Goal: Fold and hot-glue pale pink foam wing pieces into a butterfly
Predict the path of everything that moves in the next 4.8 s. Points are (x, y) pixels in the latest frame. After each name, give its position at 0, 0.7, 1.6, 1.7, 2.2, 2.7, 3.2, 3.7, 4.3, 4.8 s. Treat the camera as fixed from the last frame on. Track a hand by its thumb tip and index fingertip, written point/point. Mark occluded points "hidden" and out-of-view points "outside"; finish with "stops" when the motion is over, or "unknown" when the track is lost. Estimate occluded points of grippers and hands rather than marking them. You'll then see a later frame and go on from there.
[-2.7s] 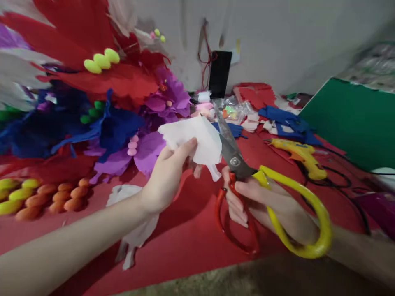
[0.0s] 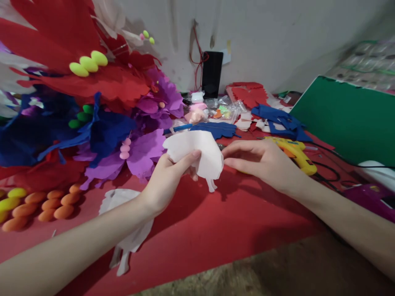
large pale pink wing piece: (197, 150) (202, 176) (218, 152) (221, 150) (237, 175) (221, 185) (230, 206) (220, 215) (216, 227) (216, 227)
small pale pink wing piece: (208, 168) hidden (188, 173) (187, 171) (180, 171) stops
thin metal wire: hidden hidden hidden hidden hidden hidden hidden (214, 111) (228, 189) (223, 195)
left hand: (202, 152)/(195, 167) (205, 171)/(209, 172) (191, 211)/(200, 195) (190, 205)/(196, 192) (177, 198)/(190, 181) (199, 224)/(210, 205) (239, 254)/(236, 227) (245, 273)/(229, 239) (186, 201)/(185, 215) (197, 208)/(196, 220)
right hand: (222, 161)/(218, 161) (226, 167)/(226, 172) (237, 150)/(238, 152) (240, 147)/(241, 149) (239, 160)/(242, 166) (233, 140)/(233, 143) (219, 124)/(221, 120) (227, 112)/(218, 113) (259, 175)/(254, 183) (250, 174)/(249, 181)

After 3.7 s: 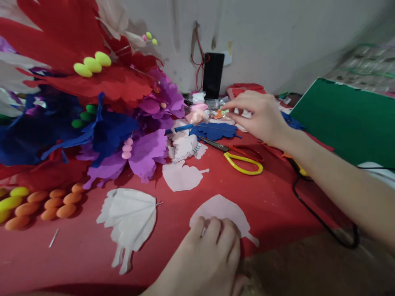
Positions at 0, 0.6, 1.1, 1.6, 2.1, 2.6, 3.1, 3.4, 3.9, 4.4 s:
large pale pink wing piece: (221, 215) (216, 227) stops
thin metal wire: (216, 112) (230, 189) (225, 195) (221, 201) (220, 204) (216, 206) (216, 207) (216, 207) (219, 206) (217, 199)
left hand: (246, 272)/(230, 239) (189, 201)/(188, 214) (198, 208)/(198, 219) (210, 215)/(202, 221) (205, 214)/(203, 222) (207, 215)/(202, 222) (208, 214)/(201, 222) (210, 216)/(202, 220) (211, 217)/(201, 221) (219, 196)/(217, 206)
right hand: (228, 113)/(219, 114) (260, 175)/(255, 183) (251, 175)/(250, 181) (237, 187)/(236, 192) (238, 187)/(237, 191) (234, 196)/(234, 199) (233, 196)/(231, 200) (231, 196)/(231, 201) (231, 195)/(232, 200) (232, 191)/(230, 197)

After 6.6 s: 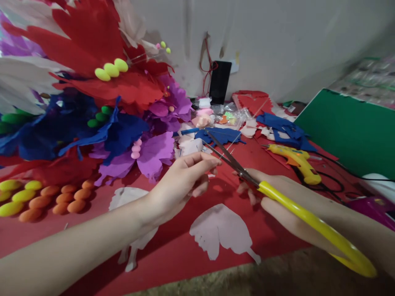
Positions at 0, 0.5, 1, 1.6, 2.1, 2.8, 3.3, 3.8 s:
red and yellow handled scissors: (259, 186) (252, 185) (248, 170) (244, 169) (239, 168) stops
large pale pink wing piece: (220, 230) (220, 230) (220, 230) (220, 230) (249, 150) (257, 132) (250, 152) (235, 185)
thin metal wire: (220, 163) (222, 166) (215, 166) (205, 154) (205, 155) (208, 160) (205, 155) (222, 175)
left hand: (216, 162)/(217, 169) (221, 168)/(218, 178) (215, 164)/(216, 176) (202, 159)/(208, 164) (202, 155)/(206, 159) (208, 160)/(211, 168) (203, 156)/(209, 161) (224, 177)/(226, 188)
right hand: (247, 196)/(231, 183) (244, 193)/(238, 195) (240, 175)/(248, 184) (235, 175)/(246, 172) (236, 171)/(241, 167) (258, 140)/(256, 134) (252, 156)/(248, 157) (229, 178)/(229, 181)

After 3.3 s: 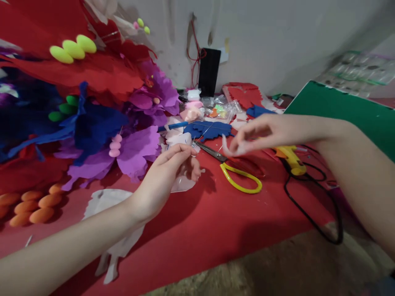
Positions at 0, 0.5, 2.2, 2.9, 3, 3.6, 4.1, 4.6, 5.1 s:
red and yellow handled scissors: (228, 164) (228, 164) (224, 140) (202, 141) (201, 142) (205, 143) stops
large pale pink wing piece: (238, 146) (224, 182) (214, 203) (212, 205) (211, 205) (223, 191) (220, 196) (226, 213) (223, 216)
thin metal wire: (192, 150) (210, 172) (205, 180) (208, 182) (207, 178) (208, 179) (200, 182) (211, 211) (213, 204)
left hand: (189, 152)/(195, 157) (212, 174)/(214, 185) (204, 182)/(201, 194) (207, 183)/(203, 198) (206, 180)/(204, 195) (210, 181)/(209, 194) (210, 179)/(208, 190) (218, 205)/(216, 220) (222, 193)/(220, 199)
right hand: (241, 150)/(237, 151) (218, 174)/(219, 177) (238, 155)/(232, 133) (215, 148)/(208, 139) (216, 149)/(209, 150) (224, 179)/(221, 179) (226, 197)/(218, 196) (230, 194)/(222, 179) (236, 224)/(222, 217)

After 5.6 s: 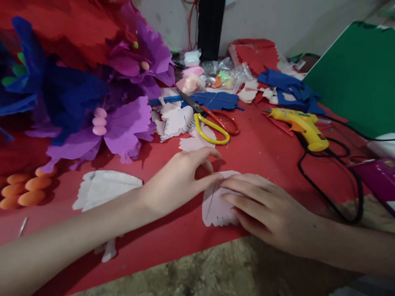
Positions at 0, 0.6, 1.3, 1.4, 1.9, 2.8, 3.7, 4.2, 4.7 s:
yellow hot glue gun: (301, 125) (301, 125) (301, 125) (301, 125) (301, 125) (301, 125) (301, 123) (312, 103) (285, 113)
left hand: (221, 174)/(221, 163) (216, 225)/(227, 164) (208, 224)/(228, 167) (210, 224)/(228, 167) (209, 220)/(225, 165) (214, 220)/(226, 173) (211, 222)/(223, 174) stops
right hand: (239, 206)/(222, 200) (242, 208)/(224, 202) (245, 206)/(224, 201) (246, 205)/(224, 202) (245, 205)/(224, 201) (244, 206)/(224, 201) (305, 126)/(307, 127) (315, 114)/(320, 104) (286, 139)/(286, 124)

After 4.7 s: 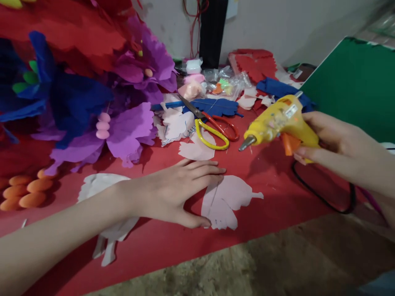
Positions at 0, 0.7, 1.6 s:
yellow hot glue gun: (283, 122) (264, 167) (258, 170)
left hand: (210, 229)/(224, 182) (211, 227)/(226, 171) (211, 228)/(225, 171)
right hand: (284, 147)/(284, 133) (257, 188)/(275, 171) (265, 180)/(292, 191)

